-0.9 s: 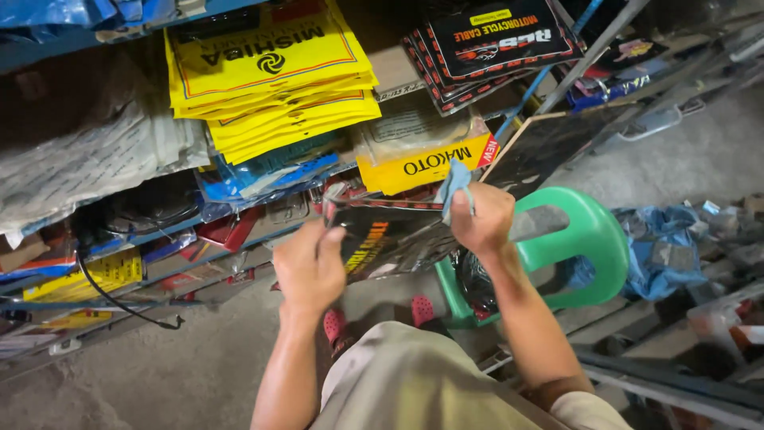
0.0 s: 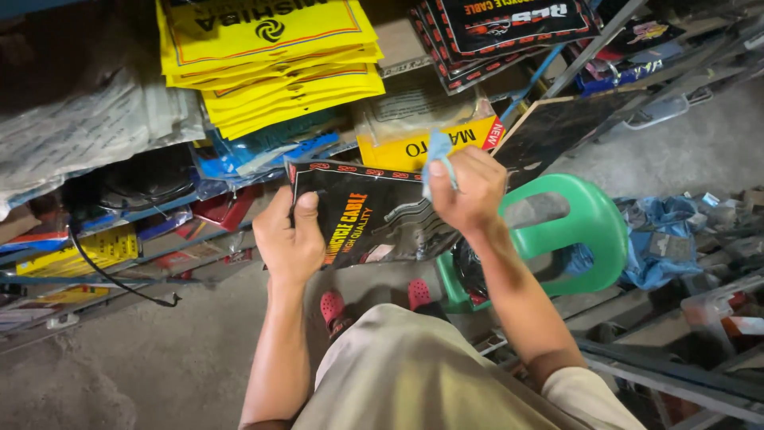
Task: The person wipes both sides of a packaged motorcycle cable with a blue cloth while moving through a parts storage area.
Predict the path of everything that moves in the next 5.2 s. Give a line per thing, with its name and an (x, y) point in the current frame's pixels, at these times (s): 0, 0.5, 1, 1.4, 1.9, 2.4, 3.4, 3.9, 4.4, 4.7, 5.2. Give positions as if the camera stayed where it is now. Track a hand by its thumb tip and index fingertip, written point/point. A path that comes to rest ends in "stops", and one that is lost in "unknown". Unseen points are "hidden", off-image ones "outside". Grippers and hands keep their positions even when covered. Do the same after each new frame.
black motorcycle cable packet: (372, 217) (360, 220) (378, 211) (389, 171) (426, 164) (477, 111) (460, 148) (456, 192) (462, 188) (468, 185) (431, 165)
light blue cloth: (438, 159) (445, 156) (561, 157) (406, 173) (540, 231) (457, 183) (421, 214) (413, 233) (429, 226) (434, 218) (413, 230)
left hand: (310, 193)/(317, 213) (268, 196)/(282, 223) (275, 192)/(291, 193) (321, 188)/(329, 178) (334, 168)/(344, 156) (413, 211)/(422, 171) (406, 257)/(420, 180) (394, 241)/(420, 192) (371, 251)/(411, 224) (403, 270)/(408, 217) (379, 271)/(401, 217)
right hand: (432, 163)/(443, 184) (439, 161)/(455, 182) (546, 173)/(535, 172) (398, 195)/(406, 148) (524, 236)/(545, 221) (456, 226)/(459, 170) (419, 258)/(416, 186) (389, 278)/(410, 220) (396, 263)/(417, 214) (409, 254)/(422, 209) (418, 272)/(401, 223)

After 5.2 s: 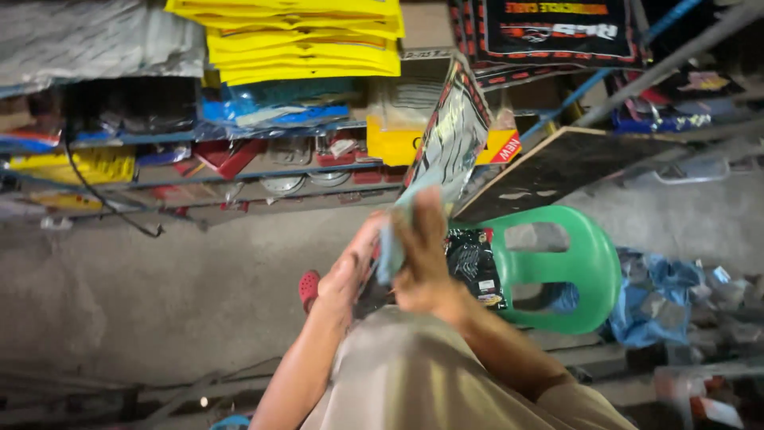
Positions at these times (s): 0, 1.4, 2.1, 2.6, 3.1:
black motorcycle cable packet: (439, 161) (446, 180) (458, 226) (402, 225) (359, 252)
light blue cloth: (400, 227) (384, 202) (495, 221) (447, 228) (400, 255)
left hand: (349, 261)/(393, 209) (389, 210)/(409, 181) (378, 251)/(452, 210) (366, 190)/(432, 204) (373, 256)/(408, 251)
right hand: (393, 273)/(389, 216) (358, 253)/(392, 190) (473, 228)/(520, 199) (439, 224)/(477, 208) (382, 238)/(433, 243)

